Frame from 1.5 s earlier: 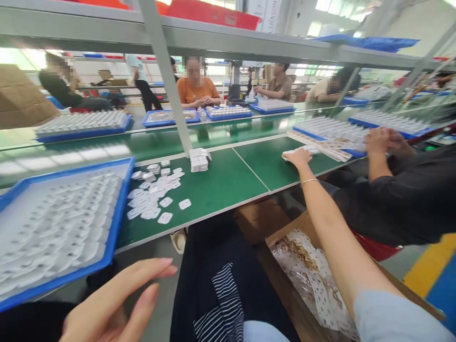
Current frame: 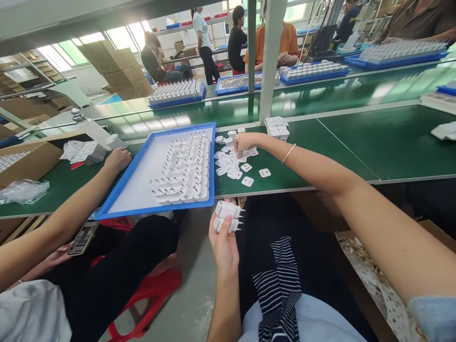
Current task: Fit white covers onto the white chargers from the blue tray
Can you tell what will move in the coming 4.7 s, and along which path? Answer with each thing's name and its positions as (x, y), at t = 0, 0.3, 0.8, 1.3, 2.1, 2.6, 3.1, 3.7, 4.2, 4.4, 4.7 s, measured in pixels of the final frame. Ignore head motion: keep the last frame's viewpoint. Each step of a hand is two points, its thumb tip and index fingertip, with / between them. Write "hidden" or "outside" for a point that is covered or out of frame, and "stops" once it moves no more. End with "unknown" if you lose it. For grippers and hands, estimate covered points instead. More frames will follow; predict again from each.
pair of white chargers: (227, 217) (231, 216) (236, 212) (259, 179) (297, 172) (293, 181) (294, 186) (295, 189) stops
small stack of white covers: hidden hidden (242, 154) (261, 145) (303, 150) (295, 156) (296, 159) (297, 161) (300, 160) stops
white square cover: hidden hidden hidden hidden hidden (334, 164) (313, 175) (309, 178) (312, 177) (311, 178) (310, 180)
left hand: (228, 214)/(221, 203) (234, 212)/(226, 203) (241, 209)/(231, 200) (266, 180)/(256, 169) (313, 181)/(302, 161) (302, 187)/(302, 166) (302, 191)/(306, 168) (301, 191)/(308, 170) (304, 190)/(313, 168) (303, 191)/(312, 170) (303, 194)/(311, 173)
right hand: (238, 161)/(238, 155) (238, 155)/(239, 152) (242, 163)/(239, 155) (258, 146)/(259, 142) (306, 153)/(310, 149) (330, 170)/(331, 158) (316, 186)/(315, 173) (308, 188)/(307, 175) (313, 186)/(309, 175) (310, 185)/(309, 171) (311, 190)/(316, 168)

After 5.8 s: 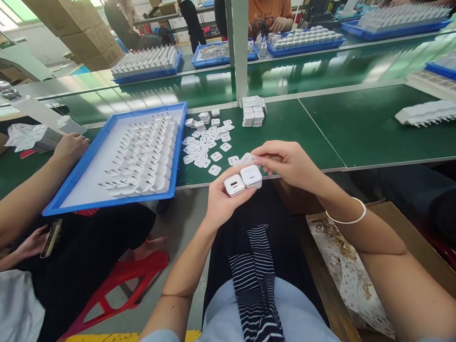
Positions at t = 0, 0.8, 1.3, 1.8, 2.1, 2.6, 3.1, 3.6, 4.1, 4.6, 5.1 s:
pair of white chargers: (243, 181) (249, 183) (254, 187) (254, 188) (255, 188) (259, 189) (260, 191) (260, 192) (254, 184) (254, 186) (255, 188)
small stack of white covers: (247, 160) hidden hidden hidden hidden hidden hidden hidden (256, 164) (261, 160) (262, 160)
white square cover: (251, 175) (261, 181) (265, 183) (266, 185) (267, 185) (270, 186) (270, 187) (269, 189) (263, 180) stops
white square cover: hidden (241, 182) (244, 187) (246, 187) (248, 186) (252, 188) (254, 190) (253, 192) (246, 185) (248, 188) (249, 188)
left hand: (257, 191)/(251, 168) (259, 189)/(255, 174) (266, 193)/(260, 176) (265, 192)/(261, 172) (266, 192)/(264, 175) (266, 193)/(270, 184) (264, 194)/(269, 189) (265, 195)/(266, 191) (261, 189)/(265, 173) (273, 197)/(264, 185) (271, 196)/(265, 184)
right hand: (254, 163)/(251, 163) (245, 179)/(236, 178) (244, 182)/(239, 185) (244, 182)/(241, 185) (247, 182)/(243, 184) (252, 183)/(255, 174) (253, 188)/(255, 175) (254, 187)/(259, 176) (259, 176)/(264, 166) (255, 194)/(242, 185) (255, 190)/(241, 185)

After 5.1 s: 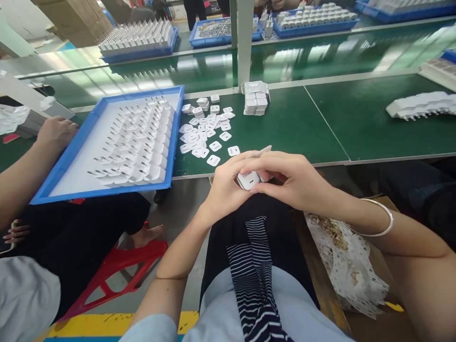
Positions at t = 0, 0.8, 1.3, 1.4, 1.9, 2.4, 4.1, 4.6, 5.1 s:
pair of white chargers: (255, 180) (256, 172) (253, 175) (250, 175) (244, 177) (235, 172) hidden (141, 112) hidden
small stack of white covers: (264, 150) (259, 149) (256, 147) (255, 148) (252, 148) (242, 142) (195, 189) (195, 189) (205, 166)
white square cover: (266, 172) (267, 167) (263, 170) (260, 169) (254, 172) (243, 165) hidden hidden hidden
white square cover: (249, 180) (246, 176) (242, 180) (239, 180) (232, 183) (223, 178) hidden hidden hidden
left hand: (271, 188)/(266, 176) (267, 180)/(270, 158) (266, 183)/(265, 159) (265, 182)/(263, 160) (263, 188)/(255, 159) (253, 179)/(242, 151) (185, 218)/(173, 198) (181, 217)/(178, 196) (177, 176)/(198, 169)
right hand: (255, 182)/(241, 176) (260, 174)/(256, 154) (261, 180)/(268, 153) (271, 172)/(289, 149) (259, 161)/(242, 168) (243, 155)/(226, 160) unknown

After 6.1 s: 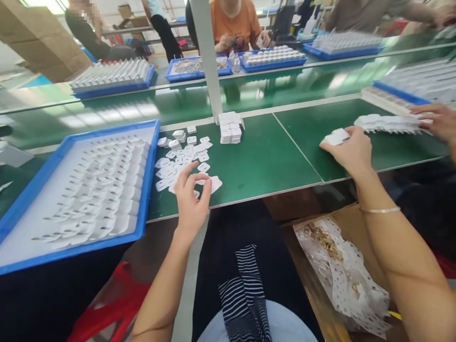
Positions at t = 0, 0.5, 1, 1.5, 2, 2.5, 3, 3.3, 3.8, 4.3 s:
pair of white chargers: (337, 138) (229, 219) (196, 243) (217, 237) (224, 232) (235, 233) (233, 231) (236, 233) (239, 234) (235, 228)
white square cover: hidden hidden hidden (218, 204) (235, 206) (242, 208) (252, 222) (245, 227) (246, 227) (242, 220)
clear plastic bag: hidden hidden hidden hidden hidden hidden hidden (245, 168) (245, 168) (247, 158)
left hand: (211, 182)/(212, 183) (241, 227)/(224, 200) (207, 243)/(200, 222) (231, 241)/(222, 216) (241, 240)/(230, 212) (251, 242)/(245, 215) (248, 234)/(243, 212) (247, 235)/(245, 213) (246, 233)/(249, 214) (245, 229)/(242, 210)
right hand: (321, 146)/(342, 129) (229, 241)/(235, 208) (215, 191)/(215, 181) (216, 206)/(218, 193) (239, 208)/(228, 201) (244, 213)/(233, 200) (254, 222)/(249, 212) (248, 229)/(244, 221) (245, 230)/(248, 215) (241, 176)/(238, 161)

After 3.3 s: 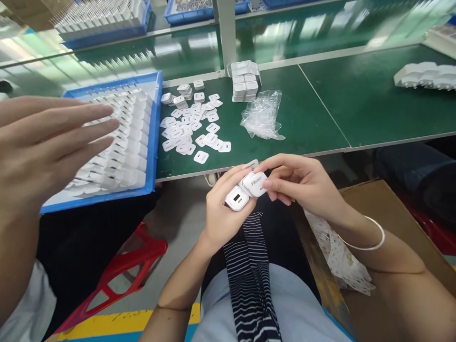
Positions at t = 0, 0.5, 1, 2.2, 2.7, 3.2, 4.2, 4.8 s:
pair of white chargers: (245, 192) (248, 193) (244, 188) (252, 207) (243, 208) (247, 206) stops
white square cover: (256, 183) (257, 184) (252, 180) (262, 200) (253, 203) (255, 199) (253, 196) (253, 194)
white square cover: (252, 164) (253, 165) (250, 163) (265, 181) (258, 186) (283, 184) (242, 214) (242, 213)
left hand: (256, 194)/(257, 171) (255, 193)/(262, 171) (254, 190)/(252, 170) (264, 209)/(268, 189) (261, 216)/(259, 192) (260, 210)/(258, 188) (261, 214)/(237, 181) (260, 212)/(239, 181)
right hand: (260, 184)/(256, 177) (256, 187)/(260, 174) (251, 137)/(249, 119) (269, 198)/(267, 169) (261, 202)/(254, 177) (281, 193)/(283, 176) (250, 217)/(241, 203) (249, 215)/(241, 203)

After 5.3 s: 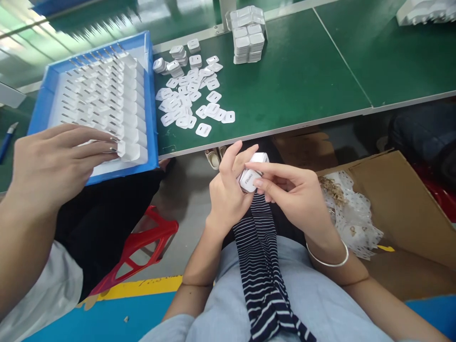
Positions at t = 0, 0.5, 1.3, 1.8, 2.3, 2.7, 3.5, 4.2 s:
pair of white chargers: (254, 173) (255, 182) (257, 197) (267, 196) (267, 198) (272, 203) (275, 204) (274, 198)
white square cover: (260, 160) hidden hidden (281, 195) (281, 199) (286, 205) (288, 204) (287, 195)
white square cover: (249, 180) (250, 185) (251, 197) (258, 176) (258, 191) (262, 190) (262, 186) (264, 197)
right hand: (256, 183)/(246, 166) (257, 189)/(259, 164) (267, 202)/(252, 202) (269, 178)/(267, 187) (266, 196)/(270, 202) (268, 195)/(274, 200) (269, 193)/(274, 191) (275, 203)/(262, 193)

